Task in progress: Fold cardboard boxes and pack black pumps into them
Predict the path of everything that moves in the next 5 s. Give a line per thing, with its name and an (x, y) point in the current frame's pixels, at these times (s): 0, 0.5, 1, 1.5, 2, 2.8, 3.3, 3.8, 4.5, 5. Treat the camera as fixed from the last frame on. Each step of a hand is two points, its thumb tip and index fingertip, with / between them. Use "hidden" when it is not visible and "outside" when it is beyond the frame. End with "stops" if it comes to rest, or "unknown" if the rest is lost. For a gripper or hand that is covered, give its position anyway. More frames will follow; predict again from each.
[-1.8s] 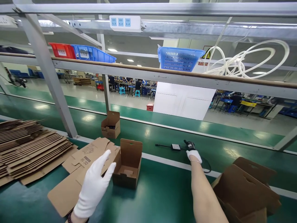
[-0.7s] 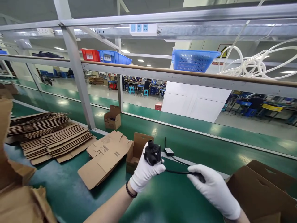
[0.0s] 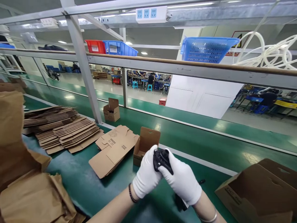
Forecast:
brown cardboard box: (145, 147) (156, 160) (160, 156) (162, 155) (161, 154) (162, 155) (164, 154) (163, 153) (173, 128) (173, 128)
brown cardboard box: (114, 149) (114, 149) (114, 149) (114, 149) (114, 149) (114, 149) (114, 149) (119, 148) (126, 151) (141, 159)
black pump with cable: (161, 160) (153, 147) hidden hidden hidden hidden hidden (157, 157) hidden hidden
left hand: (162, 166)/(152, 145) (148, 169)/(140, 139) (153, 171)/(147, 142) (156, 173)/(160, 165) (157, 172)/(157, 166) (156, 148)/(154, 151) (157, 153)/(156, 155) (128, 131)/(121, 125) (135, 125)/(122, 115) unknown
right hand: (162, 167)/(163, 149) (157, 146)/(151, 138) (151, 165)/(151, 163) (184, 191)/(178, 180) (172, 163)/(164, 157) (158, 149)/(157, 149) (162, 154)/(159, 155) (160, 168)/(160, 159) (156, 136)/(162, 128) unknown

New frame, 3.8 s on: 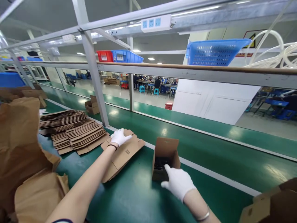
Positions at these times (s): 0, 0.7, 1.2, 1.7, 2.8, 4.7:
brown cardboard box: (165, 161) (174, 135) stops
brown cardboard box: (123, 153) (129, 156) (143, 165) (163, 179) (174, 170) (154, 150)
black pump with cable: hidden hidden hidden hidden (280, 174) (227, 153)
left hand: (132, 135)/(126, 129) (138, 130)/(126, 119) unknown
right hand: (164, 176)/(164, 166) (159, 142)/(166, 133) unknown

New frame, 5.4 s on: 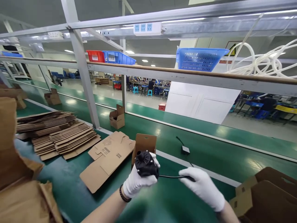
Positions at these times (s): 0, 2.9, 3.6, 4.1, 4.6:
brown cardboard box: (144, 149) (161, 161) (160, 162) (156, 160) (158, 164)
left hand: (159, 183)/(155, 159) (155, 179)/(148, 144) (151, 179)/(156, 173) (155, 178)/(157, 175) (157, 178)/(160, 172)
right hand: (179, 179)/(176, 175) (150, 163)/(152, 157) (190, 218)/(180, 199) (169, 175)/(164, 172) (159, 161)/(161, 161)

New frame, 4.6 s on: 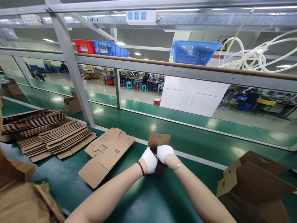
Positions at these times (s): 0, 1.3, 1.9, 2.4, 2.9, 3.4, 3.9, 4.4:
brown cardboard box: (158, 155) (162, 154) (158, 147) (164, 137) (172, 127) stops
brown cardboard box: (107, 155) (107, 155) (107, 155) (111, 154) (104, 160) (149, 162) (164, 165) (158, 165)
left hand: (155, 169)/(159, 163) (159, 168)/(159, 164) (129, 138)/(130, 136) (123, 135)/(113, 129) (115, 133)/(106, 129) (141, 137)/(148, 137) (158, 152)/(149, 144) (157, 146)/(151, 143)
right hand: (157, 153)/(158, 153) (153, 158)/(150, 156) (148, 167)/(148, 163) (157, 147)/(155, 148) (154, 144)/(155, 137) (163, 143)/(167, 134) (182, 146)/(170, 142) (171, 152)/(164, 144)

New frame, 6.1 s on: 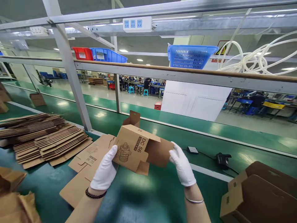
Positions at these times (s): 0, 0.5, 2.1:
brown cardboard box: (138, 149) (136, 154) (138, 169)
right hand: (173, 148)/(171, 142) (164, 158)/(164, 153) (174, 183)/(167, 180)

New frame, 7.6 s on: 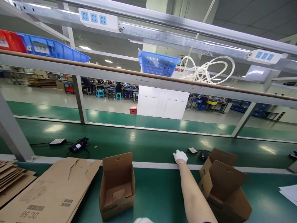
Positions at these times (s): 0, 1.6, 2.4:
black pump with cable: (205, 155) (176, 152) outside
right hand: (174, 153)/(177, 153) (176, 154)/(176, 156) (157, 211)/(155, 209)

